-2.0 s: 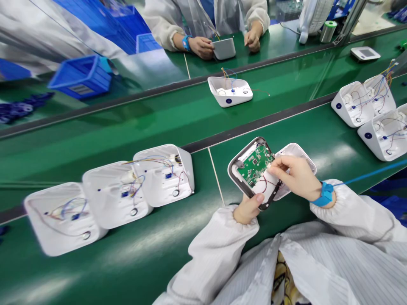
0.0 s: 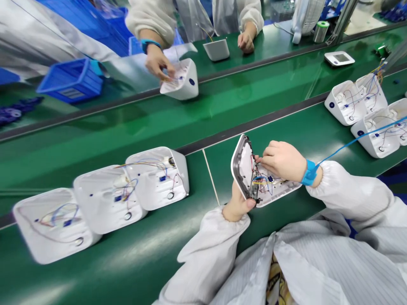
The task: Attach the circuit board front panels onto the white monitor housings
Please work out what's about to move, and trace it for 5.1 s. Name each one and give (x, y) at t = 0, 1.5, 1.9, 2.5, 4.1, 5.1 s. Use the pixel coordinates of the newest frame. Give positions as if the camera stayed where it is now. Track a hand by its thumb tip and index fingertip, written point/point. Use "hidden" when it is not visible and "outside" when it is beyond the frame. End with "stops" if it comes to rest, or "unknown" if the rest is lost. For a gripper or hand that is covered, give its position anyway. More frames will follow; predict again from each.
front panel with circuit board and display: hidden hidden (255, 168) (262, 168) (279, 175) (267, 172)
right hand: (260, 163)/(265, 165) (261, 162)/(262, 159) (262, 183)/(262, 166) (272, 180)/(266, 181) (297, 165)/(289, 169) (280, 172)/(271, 153)

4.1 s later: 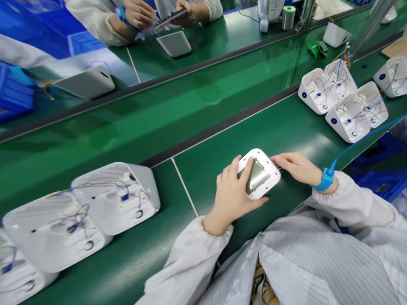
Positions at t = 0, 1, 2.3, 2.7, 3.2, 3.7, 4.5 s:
front panel with circuit board and display: (258, 174) (245, 172) (255, 163) (252, 167) stops
left hand: (267, 195)/(250, 156) (233, 139)/(230, 130) (266, 193)/(246, 150) (270, 193)/(247, 154) (270, 190)/(248, 153) (270, 192)/(244, 151) (263, 188)/(234, 154)
right hand: (271, 162)/(267, 167) (255, 172)/(245, 153) (255, 164)/(258, 150) (249, 189)/(230, 162) (246, 184)/(228, 161) (236, 179)/(221, 152) (254, 132)/(251, 131)

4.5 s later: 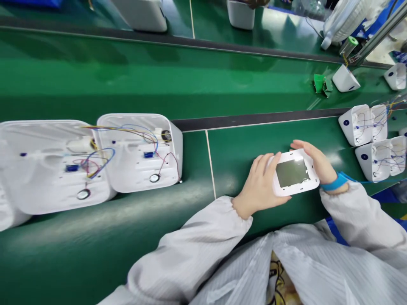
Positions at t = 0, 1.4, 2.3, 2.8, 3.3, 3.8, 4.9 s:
front panel with circuit board and display: (290, 173) (295, 164) (294, 161) (290, 151) (275, 135) (167, 48) (167, 48)
white monitor housing with wires: (291, 182) (294, 171) (295, 151) (292, 165) (274, 151) (171, 68) (171, 68)
white monitor housing with wires: (345, 79) (345, 79) (345, 79) (345, 79) (345, 79) (345, 79) (320, 109)
left hand: (290, 195)/(283, 154) (269, 200)/(258, 143) (269, 205)/(253, 147) (268, 174)/(258, 142) (267, 161)/(260, 140) (275, 169)/(275, 167) (277, 177)/(279, 171)
right hand: (304, 141)/(293, 138) (332, 149)/(309, 151) (333, 150)/(307, 151) (303, 147)/(298, 165) (299, 135)/(289, 137) (222, 95)/(224, 89) (291, 130)/(304, 119)

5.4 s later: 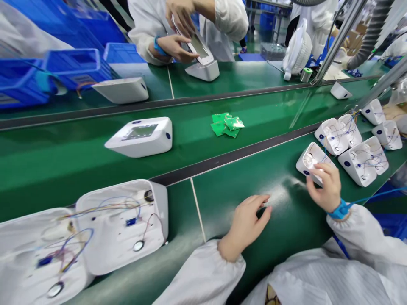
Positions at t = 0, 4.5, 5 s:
white monitor housing with wires: (315, 163) (316, 143) (316, 143)

